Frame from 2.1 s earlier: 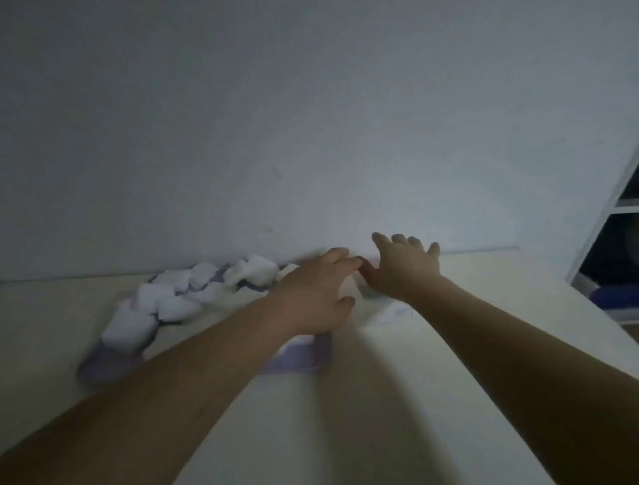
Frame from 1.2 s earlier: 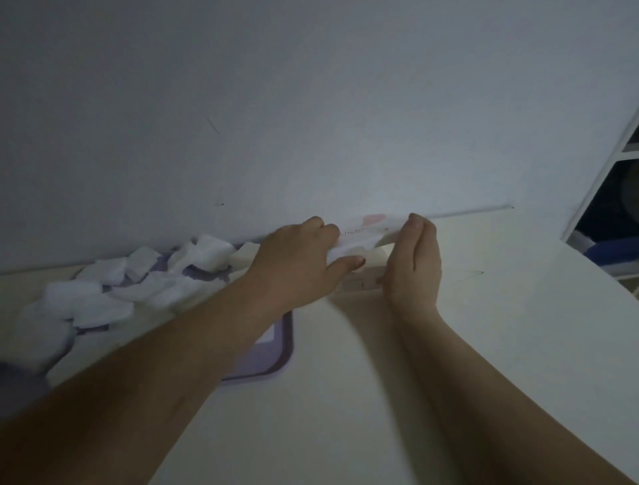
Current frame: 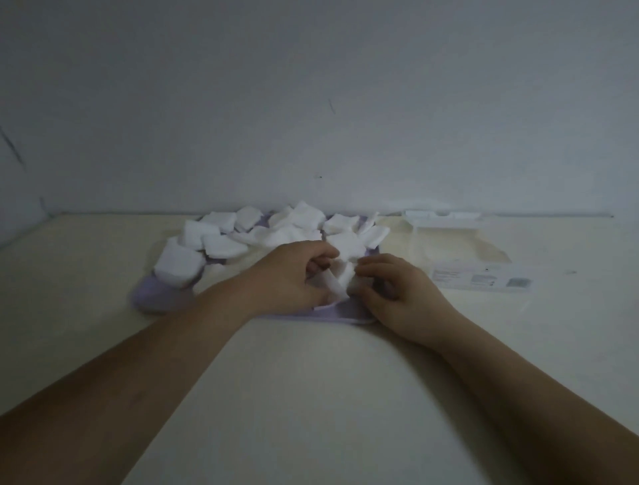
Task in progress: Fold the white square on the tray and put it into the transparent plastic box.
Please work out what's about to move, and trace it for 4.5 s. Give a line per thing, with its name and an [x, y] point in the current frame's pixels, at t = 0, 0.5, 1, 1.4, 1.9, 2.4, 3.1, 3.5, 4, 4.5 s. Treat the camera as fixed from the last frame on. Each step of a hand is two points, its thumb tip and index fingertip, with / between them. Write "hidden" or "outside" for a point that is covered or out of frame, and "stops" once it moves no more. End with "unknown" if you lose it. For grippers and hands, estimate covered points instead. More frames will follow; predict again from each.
white cotton squares: [336, 281] [360, 275] [352, 250] [349, 268] [350, 269] [364, 264] [388, 254] [388, 251] [362, 263] [359, 267]
white cotton squares: [359, 281] [359, 281] [359, 281] [359, 281] hidden hidden [363, 283] [348, 278] [349, 271] [351, 272]
left hand: [334, 295]/[338, 257] [356, 292]/[352, 280] [334, 251]/[335, 240] [348, 271]/[346, 261] [356, 272]/[339, 257] [350, 270]/[349, 267] [355, 280]/[354, 271] [350, 293]/[346, 275] [342, 274]/[352, 263] [342, 274]/[345, 259]
right hand: [360, 290]/[354, 279] [368, 263]/[367, 280] [382, 250]/[373, 247] [363, 266]/[363, 261] [362, 265]/[356, 262] [376, 263]/[367, 231] [402, 252]/[398, 243] [403, 251]/[400, 241] [377, 265]/[370, 253] [376, 265]/[366, 254]

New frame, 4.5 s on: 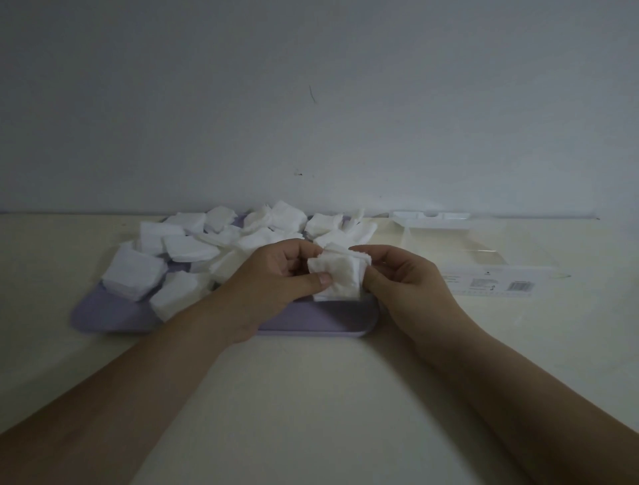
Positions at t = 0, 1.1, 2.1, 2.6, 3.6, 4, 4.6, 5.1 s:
white cotton squares: [344, 272] [342, 274] [340, 272] [383, 233] [449, 248] [438, 238] [427, 234] [427, 234]
white cotton squares: [334, 278] [338, 282] [337, 275] [383, 234] hidden hidden hidden hidden
left hand: [324, 281]/[328, 264] [325, 281]/[326, 259] [331, 285]/[342, 271] [367, 239]/[371, 236] [430, 251]/[440, 250] [430, 252]/[437, 247] [398, 251]/[409, 238] [326, 284]/[335, 239]
right hand: [363, 270]/[352, 258] [369, 267]/[352, 256] [347, 290]/[347, 242] [386, 238]/[385, 234] [458, 241]/[467, 244] [437, 241]/[446, 230] [459, 232]/[446, 223] [370, 277]/[370, 235]

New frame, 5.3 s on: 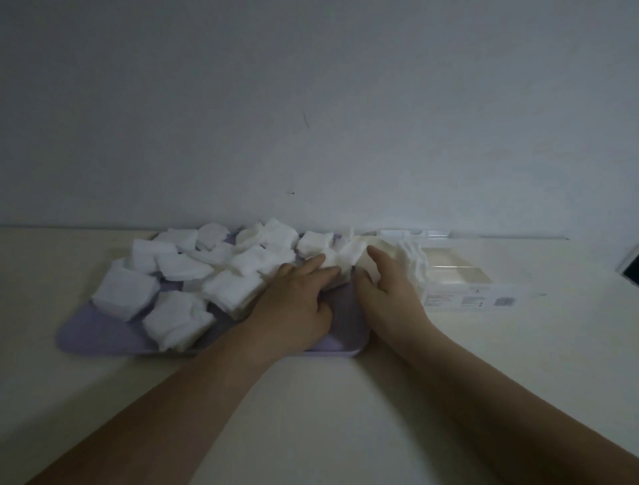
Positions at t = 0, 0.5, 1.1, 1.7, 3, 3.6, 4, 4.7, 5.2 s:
white cotton squares: [343, 254] [333, 257] [332, 281] [347, 275] [368, 268] [367, 270] [366, 271] [348, 277] [336, 287]
white cotton squares: hidden hidden hidden hidden [333, 270] [328, 293] [317, 310] [336, 299] [331, 293]
left hand: [321, 305]/[338, 269] [316, 300]/[330, 272] [321, 262]/[321, 261] [332, 278]/[334, 255] [335, 286]/[335, 260] [331, 288]/[324, 253] [318, 313]/[323, 299] [326, 305]/[335, 283] [320, 297]/[329, 274]
right hand: [358, 272]/[369, 248] [344, 241]/[348, 245] [335, 286]/[331, 270] [361, 281]/[357, 262] [375, 273]/[377, 272] [375, 274]/[375, 272] [373, 274]/[375, 272] [361, 292]/[345, 281] [353, 296]/[344, 280]

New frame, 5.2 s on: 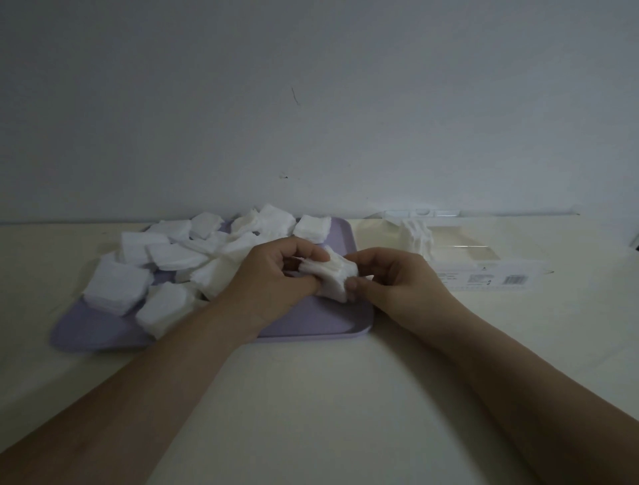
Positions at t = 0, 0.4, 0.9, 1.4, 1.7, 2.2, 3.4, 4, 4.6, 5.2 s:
white cotton squares: [332, 272] [334, 277] [342, 275] [339, 266] [334, 269] [319, 273] [439, 243] [422, 243] [434, 247] [434, 247]
white cotton squares: [327, 279] [331, 281] [339, 277] [339, 271] [334, 274] [319, 277] hidden hidden hidden hidden
white cotton squares: [313, 228] [313, 228] [313, 228] [313, 228] [313, 228] [313, 228] [313, 228] [313, 228] [313, 228] [300, 238]
white cotton squares: [245, 245] [245, 245] [245, 245] [245, 245] [245, 245] [245, 245] [245, 245] [245, 245] [245, 245] [265, 249]
left hand: [317, 284]/[325, 260] [323, 281]/[340, 255] [326, 281]/[352, 245] [336, 289]/[336, 266] [332, 288]/[331, 259] [334, 290]/[332, 269] [429, 274]/[437, 278] [416, 269]/[433, 264] [244, 308]/[260, 268] [249, 260]/[252, 245]
right hand: [351, 282]/[341, 265] [348, 282]/[341, 267] [334, 295]/[338, 267] [351, 283]/[350, 238] [353, 290]/[346, 243] [351, 303]/[329, 245] [447, 245]/[469, 233] [450, 246]/[439, 216] [322, 305]/[309, 272] [298, 249]/[302, 236]

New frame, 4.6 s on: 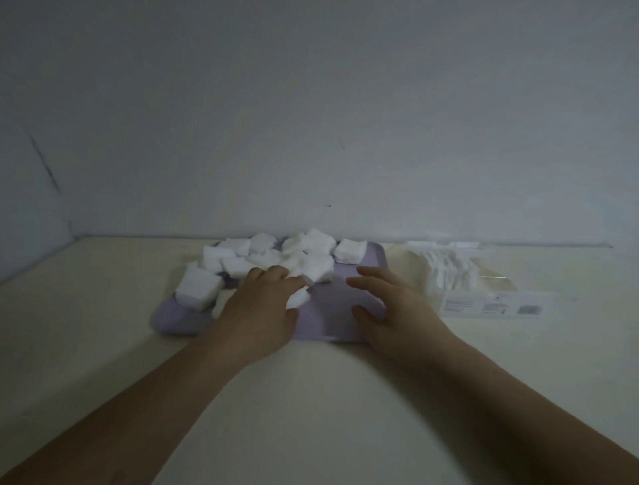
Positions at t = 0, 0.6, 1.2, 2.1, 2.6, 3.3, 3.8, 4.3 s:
white cotton squares: [349, 251] [340, 258] [367, 247] [355, 293] [349, 291] [348, 298] [345, 298] [346, 289]
white cotton squares: [300, 264] [312, 265] [327, 262] [350, 307] [346, 297] [348, 303] [345, 303] [344, 291]
left hand: [295, 311]/[308, 280] [298, 273]/[301, 262] [321, 261]/[328, 253] [339, 301]/[340, 291] [346, 308]/[340, 279] [349, 310]/[349, 291] [352, 303]/[348, 294] [335, 281]/[338, 283]
right hand: [358, 311]/[348, 285] [338, 267]/[341, 256] [366, 254]/[359, 233] [365, 297]/[360, 285] [363, 301]/[351, 283] [364, 274]/[356, 257] [361, 276]/[349, 261] [355, 289]/[353, 274]

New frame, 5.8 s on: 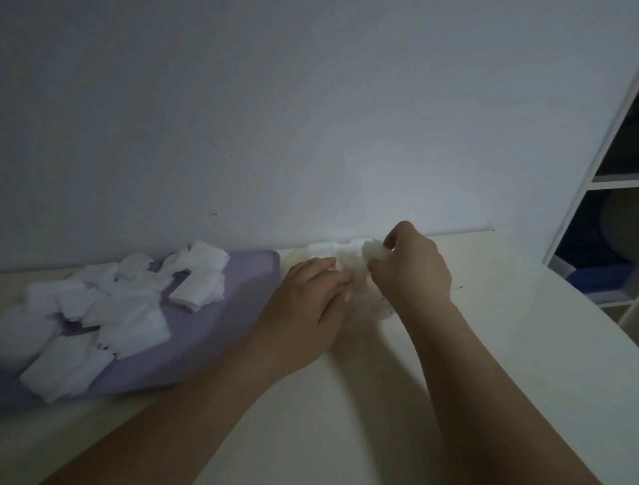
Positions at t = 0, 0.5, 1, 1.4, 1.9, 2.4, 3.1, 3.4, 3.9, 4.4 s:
white cotton squares: [375, 258] [351, 272] stops
white cotton squares: [198, 288] [198, 288] [198, 288] [226, 286] [227, 294] [235, 297] [276, 278] [274, 279] [261, 285] [248, 287]
white cotton squares: hidden hidden hidden hidden [224, 326] [224, 326] [223, 344] [211, 348] [180, 312] [199, 320]
left hand: [345, 295]/[350, 284] [345, 297]/[352, 297] [282, 296]/[285, 291] [216, 324]/[219, 320] [216, 307]/[220, 284] [219, 299]/[226, 263] [245, 335]/[247, 292] [238, 353]/[237, 334] [213, 313]/[205, 292] [221, 325]/[218, 302]
right hand: [383, 258]/[390, 247] [363, 275]/[355, 261] [384, 251]/[370, 228] [245, 324]/[226, 297] [227, 331]/[232, 295] [235, 304]/[242, 287] [275, 283]/[276, 281] [272, 285]/[275, 283] [258, 293]/[264, 292] [253, 309]/[245, 297]

